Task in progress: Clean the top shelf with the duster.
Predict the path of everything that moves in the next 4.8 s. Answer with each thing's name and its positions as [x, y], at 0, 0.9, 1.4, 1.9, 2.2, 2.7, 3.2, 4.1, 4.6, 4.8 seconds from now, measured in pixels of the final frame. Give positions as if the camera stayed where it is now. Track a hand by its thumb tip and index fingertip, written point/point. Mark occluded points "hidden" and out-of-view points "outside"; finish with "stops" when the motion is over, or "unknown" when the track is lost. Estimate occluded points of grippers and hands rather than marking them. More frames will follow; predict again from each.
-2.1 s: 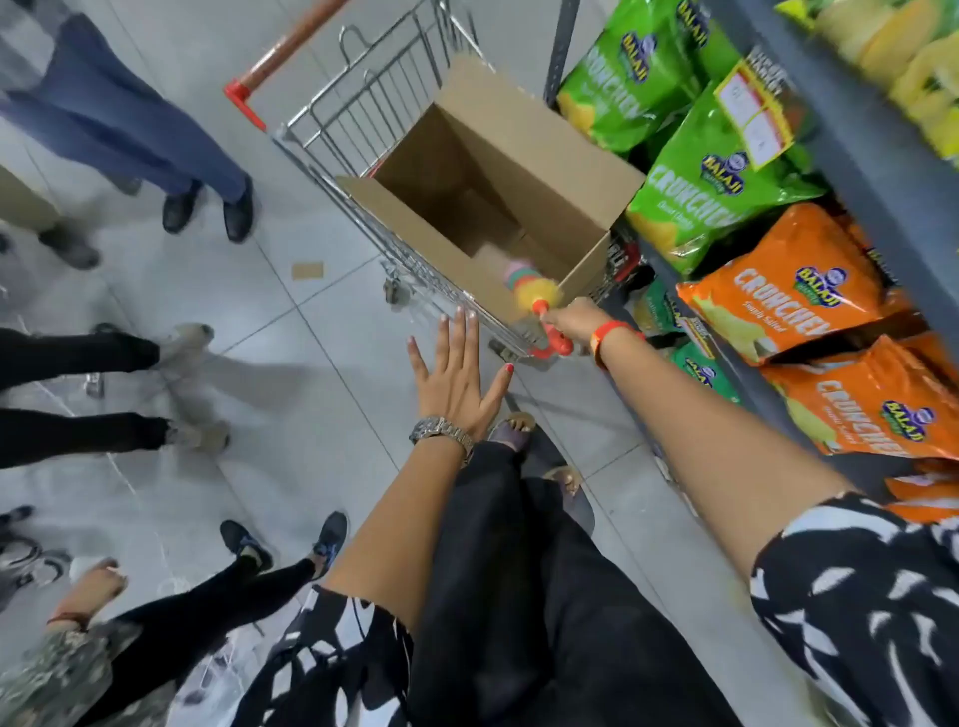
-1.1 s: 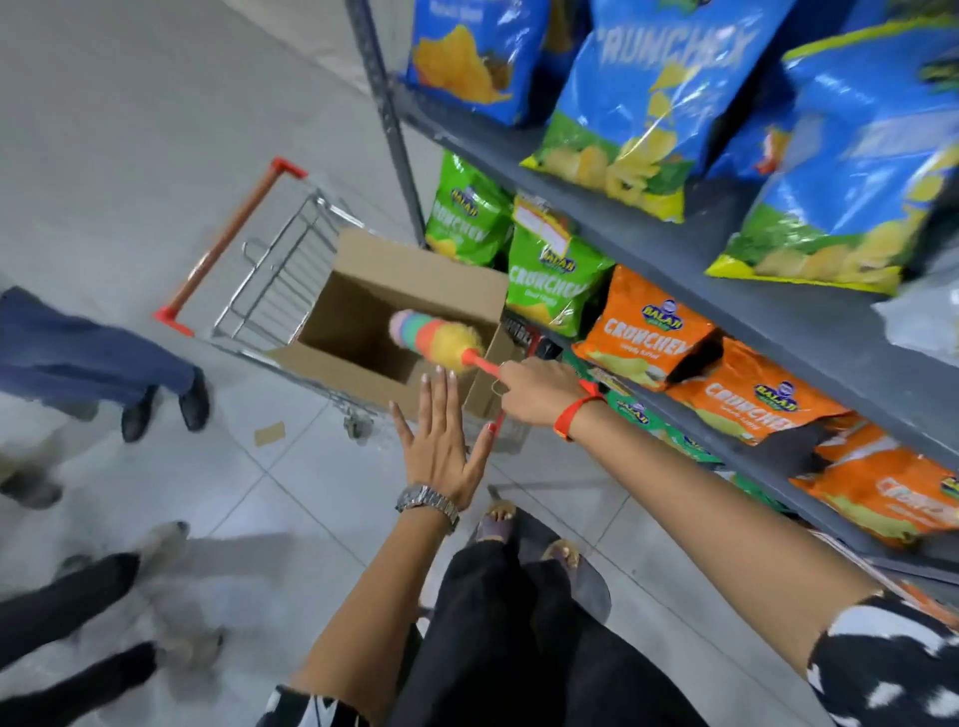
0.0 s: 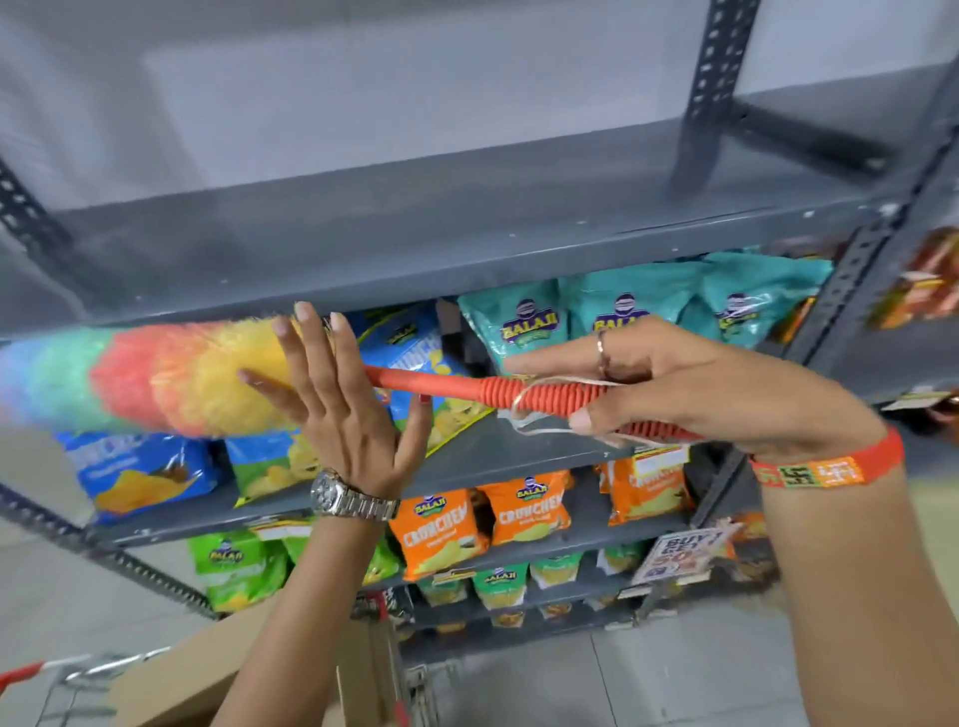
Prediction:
rainbow duster with red handle: [240, 378] [523, 207] [650, 131] [757, 176] [717, 180] [519, 210] [316, 229] [155, 263] [211, 250] [241, 227]
left hand: [418, 371]/[337, 300] [531, 318]/[466, 213] [503, 294]/[451, 217] [442, 290]/[393, 239] [400, 300]/[356, 259] [363, 298]/[309, 256] [269, 314]/[204, 276] [248, 301]/[170, 252] [315, 276]/[260, 238] [316, 273]/[269, 242]

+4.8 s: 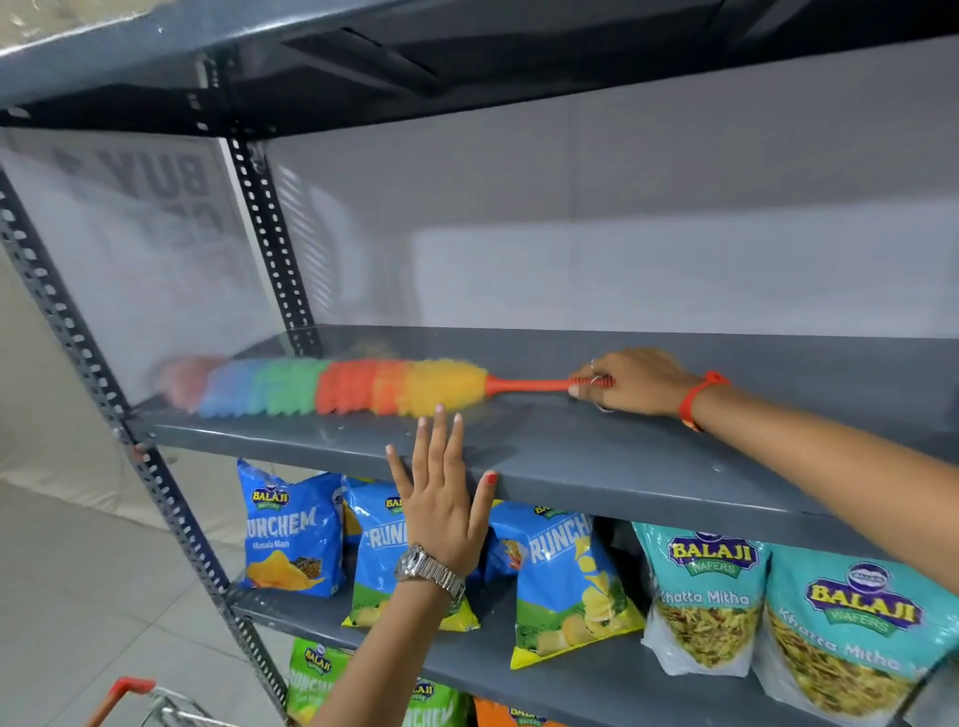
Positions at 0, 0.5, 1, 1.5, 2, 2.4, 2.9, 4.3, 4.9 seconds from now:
rainbow duster with red handle: [436, 387] [462, 332] [544, 340] [368, 407] [384, 378] [450, 349] [464, 342] [780, 401] [591, 353]
left hand: [487, 457]/[455, 412] [486, 458]/[456, 414] [601, 470]/[585, 422] [516, 455]/[502, 410] [486, 445]/[473, 408] [485, 448]/[470, 407] [485, 449]/[463, 405] [815, 531]/[746, 442] [700, 509]/[657, 430]
right hand: [569, 380]/[563, 384] [572, 334]/[598, 358] [646, 342]/[696, 367] [492, 382]/[554, 391] [488, 370]/[524, 379] [549, 349]/[584, 358] [573, 331]/[614, 357] outside [742, 366]/[802, 406]

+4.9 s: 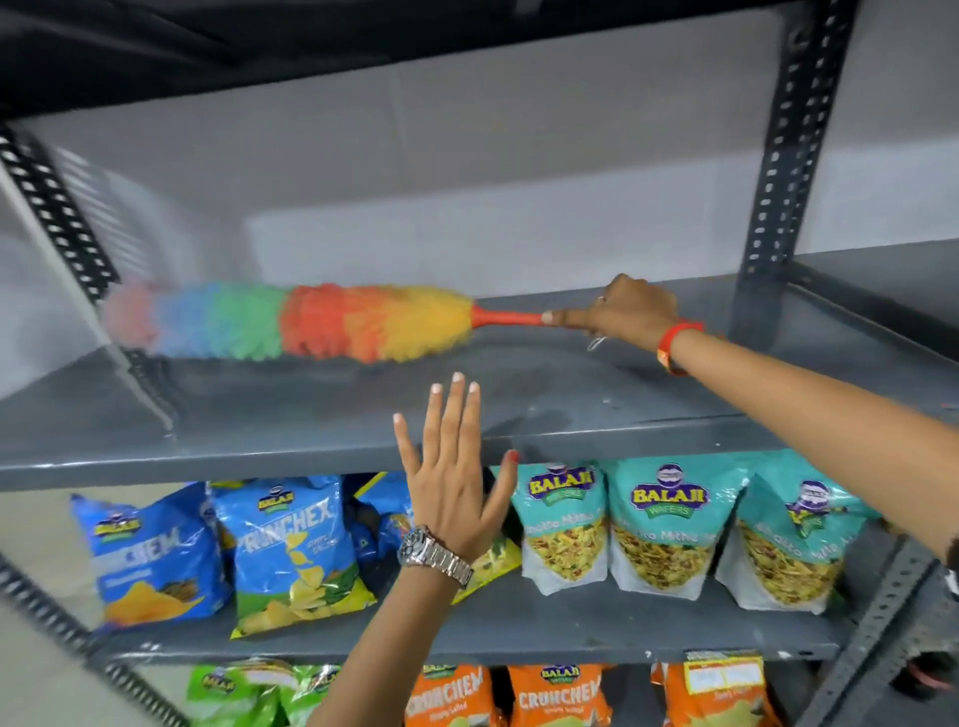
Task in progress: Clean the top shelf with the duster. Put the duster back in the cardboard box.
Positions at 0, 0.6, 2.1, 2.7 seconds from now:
rainbow duster with red handle: [417, 321] [360, 312] outside outside
left hand: [510, 444]/[470, 382] [438, 448]/[397, 393] outside outside
right hand: [542, 315]/[596, 343] [449, 308]/[505, 319] outside outside

